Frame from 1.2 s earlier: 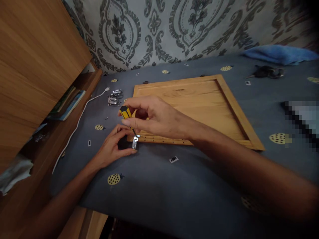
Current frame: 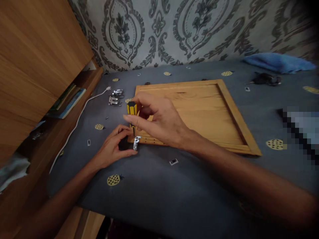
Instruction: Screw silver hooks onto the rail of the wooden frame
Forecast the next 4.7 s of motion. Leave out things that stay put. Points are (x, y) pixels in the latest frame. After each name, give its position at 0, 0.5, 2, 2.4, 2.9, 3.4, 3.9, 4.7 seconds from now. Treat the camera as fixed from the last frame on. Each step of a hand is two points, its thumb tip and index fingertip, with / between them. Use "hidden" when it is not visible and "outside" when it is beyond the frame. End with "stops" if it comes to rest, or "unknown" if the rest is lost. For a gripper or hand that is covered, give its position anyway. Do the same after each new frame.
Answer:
yellow and black screwdriver: (133, 113) (134, 113) (131, 119) (131, 118) (133, 117) (135, 111) (134, 116) (133, 119)
right hand: (124, 116)/(134, 115) (125, 116)/(137, 117) (121, 123)/(138, 123) (121, 123)/(142, 123) (122, 120)/(144, 121) (126, 115)/(142, 118) (125, 119)/(142, 121) (127, 125)/(141, 126)

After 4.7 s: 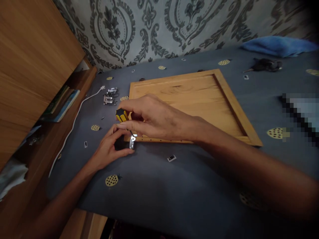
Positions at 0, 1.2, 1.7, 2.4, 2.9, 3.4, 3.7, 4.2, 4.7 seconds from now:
yellow and black screwdriver: (123, 118) (124, 114) (130, 104) (132, 122) (143, 121) stops
left hand: (134, 150)/(132, 135) (135, 149)/(132, 134) (134, 149)/(133, 134) (135, 148)/(131, 135) (134, 149)/(133, 134) (134, 148)/(132, 134) (134, 148)/(132, 134) (119, 132)/(120, 129) (94, 122)/(97, 118)
right hand: (118, 125)/(132, 125) (116, 118)/(137, 117) (123, 108)/(130, 108) (136, 124)/(134, 125) (142, 147)/(133, 142) (140, 149)/(134, 146) (140, 149)/(134, 147) (144, 147)/(132, 146) (146, 145)/(133, 147)

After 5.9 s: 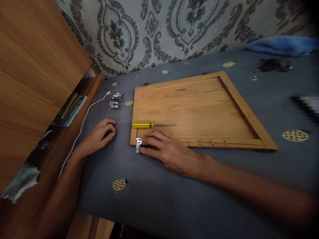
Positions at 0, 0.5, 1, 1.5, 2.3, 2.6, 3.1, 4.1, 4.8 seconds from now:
small metal screw: hidden (124, 134) (136, 139) (138, 140) (140, 140) (140, 140) hidden hidden hidden
left hand: (115, 132)/(114, 135) (124, 131)/(122, 135) (136, 138)/(134, 143) (139, 139)/(137, 143) (141, 139)/(137, 141) (141, 140)/(138, 141) (142, 153)/(141, 135) (142, 153)/(141, 139) (142, 154)/(140, 139)
right hand: (153, 151)/(139, 151) (150, 152)/(139, 151) (148, 152)/(139, 150) (148, 153)/(139, 150) (147, 153)/(138, 150) (147, 153)/(139, 150) (149, 153)/(139, 150) (154, 148)/(142, 146) (152, 148)/(141, 147)

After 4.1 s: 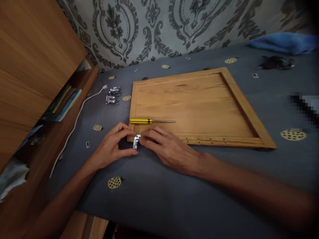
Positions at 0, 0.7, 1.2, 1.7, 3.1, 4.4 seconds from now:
yellow and black screwdriver: (147, 121) (147, 121) (147, 121) (142, 121) (150, 116) (133, 114)
right hand: (151, 145)/(139, 143) (149, 146)/(138, 144) (149, 146)/(137, 142) (153, 123)/(143, 117) (137, 126)/(142, 122) (125, 126)/(124, 120)

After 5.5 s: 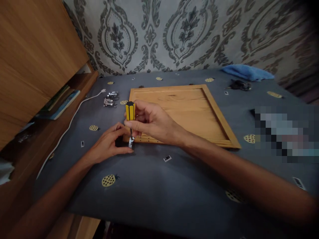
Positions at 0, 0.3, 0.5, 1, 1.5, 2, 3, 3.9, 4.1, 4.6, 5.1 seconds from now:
yellow and black screwdriver: (131, 115) (132, 116) (132, 117) (130, 119) (132, 116) (130, 111) (134, 109) (128, 116) (128, 116) (135, 104) (134, 110)
right hand: (122, 127)/(132, 120) (123, 125)/(132, 121) (121, 127)/(132, 120) (117, 132)/(129, 124) (119, 129)/(131, 120) (118, 123)/(131, 115) (123, 114)/(132, 116) (121, 123)/(136, 122) (120, 122)/(137, 120) (125, 110)/(135, 112) (124, 117)/(131, 117)

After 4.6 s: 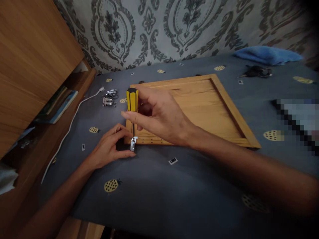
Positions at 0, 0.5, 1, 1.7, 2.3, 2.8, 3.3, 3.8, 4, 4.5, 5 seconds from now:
yellow and black screwdriver: (133, 105) (132, 112) (125, 116) (128, 112) (126, 116) (123, 121) (122, 121) (123, 120) (123, 121) (132, 106) (130, 114)
right hand: (121, 113)/(133, 114) (121, 120)/(129, 120) (121, 127)/(132, 128) (122, 119)/(138, 121) (120, 124)/(137, 125) (119, 130)/(133, 130) (118, 130)/(134, 129) (117, 128)/(134, 128) (117, 129)/(134, 127) (122, 114)/(142, 115) (119, 122)/(139, 122)

